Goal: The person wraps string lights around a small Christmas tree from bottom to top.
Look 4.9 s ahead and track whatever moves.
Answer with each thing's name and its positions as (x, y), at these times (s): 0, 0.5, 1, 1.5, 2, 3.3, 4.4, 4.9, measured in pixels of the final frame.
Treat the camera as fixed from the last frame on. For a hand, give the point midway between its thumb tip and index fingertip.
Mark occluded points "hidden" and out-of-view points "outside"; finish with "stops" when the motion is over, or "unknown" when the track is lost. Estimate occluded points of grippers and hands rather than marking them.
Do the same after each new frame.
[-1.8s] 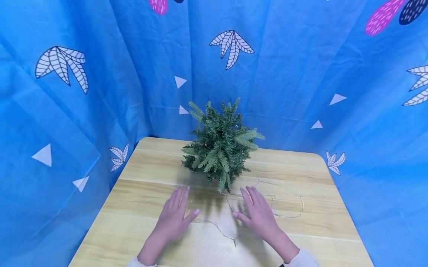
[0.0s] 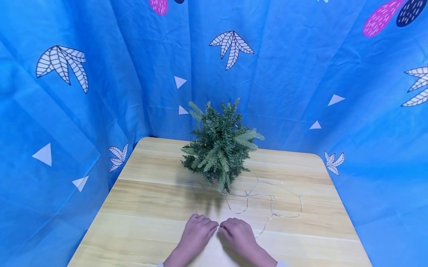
string lights: (246, 204) (245, 205) (241, 203) (242, 201) (241, 199) (238, 195) (234, 193) (239, 187)
left hand: (215, 228) (213, 227) (209, 227) (202, 224) (193, 218) (174, 187) (173, 164) (177, 160)
right hand: (217, 230) (227, 219) (233, 213) (240, 207) (249, 199) (248, 203) (238, 198) (245, 191)

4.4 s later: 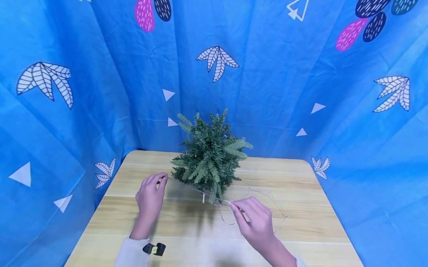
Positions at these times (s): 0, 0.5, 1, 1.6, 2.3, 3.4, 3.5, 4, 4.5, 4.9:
string lights: (226, 202) (230, 195) (235, 193) (239, 189) (240, 188) (243, 189) (245, 189) (253, 192) stops
left hand: (164, 176) (167, 172) (172, 169) (175, 171) (174, 176) (232, 195) (237, 195) (251, 192) (251, 190) (248, 183)
right hand: (230, 207) (237, 199) (243, 198) (251, 196) (255, 195) (255, 197) (254, 196) (254, 198) (253, 199) (257, 205)

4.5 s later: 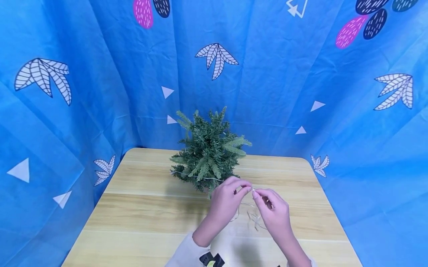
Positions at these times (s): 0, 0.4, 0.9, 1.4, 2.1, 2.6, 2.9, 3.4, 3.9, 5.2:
string lights: (253, 189) (253, 188) (260, 182) (262, 183) (263, 184) (262, 187) (267, 181) stops
left hand: (249, 187) (246, 180) (250, 178) (261, 180) (259, 177) (258, 174) (264, 178) (258, 172) (266, 176) (260, 172)
right hand: (251, 195) (256, 202) (267, 194) (264, 188) (265, 193) (270, 191) (269, 186) (267, 191) (270, 188) (270, 191)

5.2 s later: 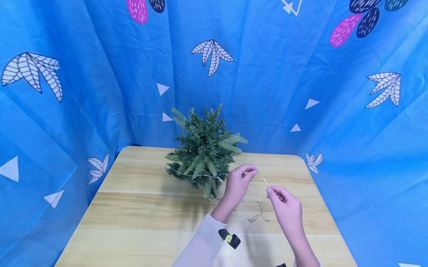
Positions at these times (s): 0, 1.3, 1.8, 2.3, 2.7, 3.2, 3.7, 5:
string lights: (262, 178) (265, 178) (267, 182) (264, 180) (263, 176) (263, 188) (266, 180) (261, 177)
left hand: (256, 170) (264, 174) (266, 182) (262, 170) (254, 163) (262, 167) (268, 170) (270, 157)
right hand: (266, 189) (268, 184) (267, 182) (267, 182) (267, 189) (271, 182) (269, 171) (270, 161)

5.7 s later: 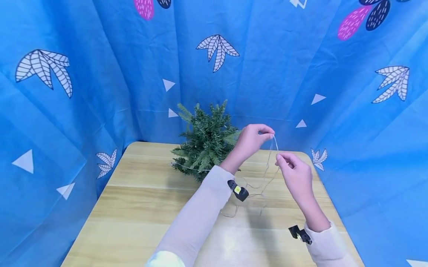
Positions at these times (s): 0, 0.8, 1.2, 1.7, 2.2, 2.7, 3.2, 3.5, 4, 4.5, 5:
string lights: (269, 163) (272, 140) (271, 137) (266, 137) (254, 139) (247, 140) (243, 145) (242, 145) (243, 146) (247, 150) (253, 154)
left hand: (273, 135) (265, 100) (261, 87) (254, 79) (236, 74) (225, 78) (219, 88) (218, 89) (225, 88) (248, 133) (260, 158)
right hand: (275, 156) (272, 161) (271, 167) (266, 175) (261, 185) (264, 181) (263, 178) (263, 178) (263, 177) (264, 173) (263, 169)

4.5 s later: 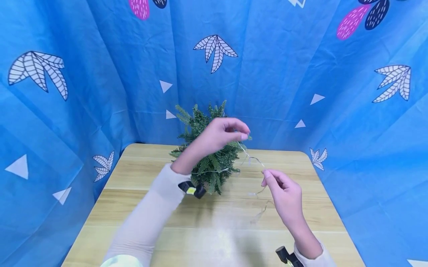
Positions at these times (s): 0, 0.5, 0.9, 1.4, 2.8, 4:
string lights: (245, 152) (250, 156) (250, 156) (249, 156) (243, 139) (231, 140)
left hand: (245, 135) (258, 160) (251, 153) (246, 158) (220, 83) (201, 55)
right hand: (262, 175) (261, 171) (259, 171) (262, 168) (257, 177) (244, 184)

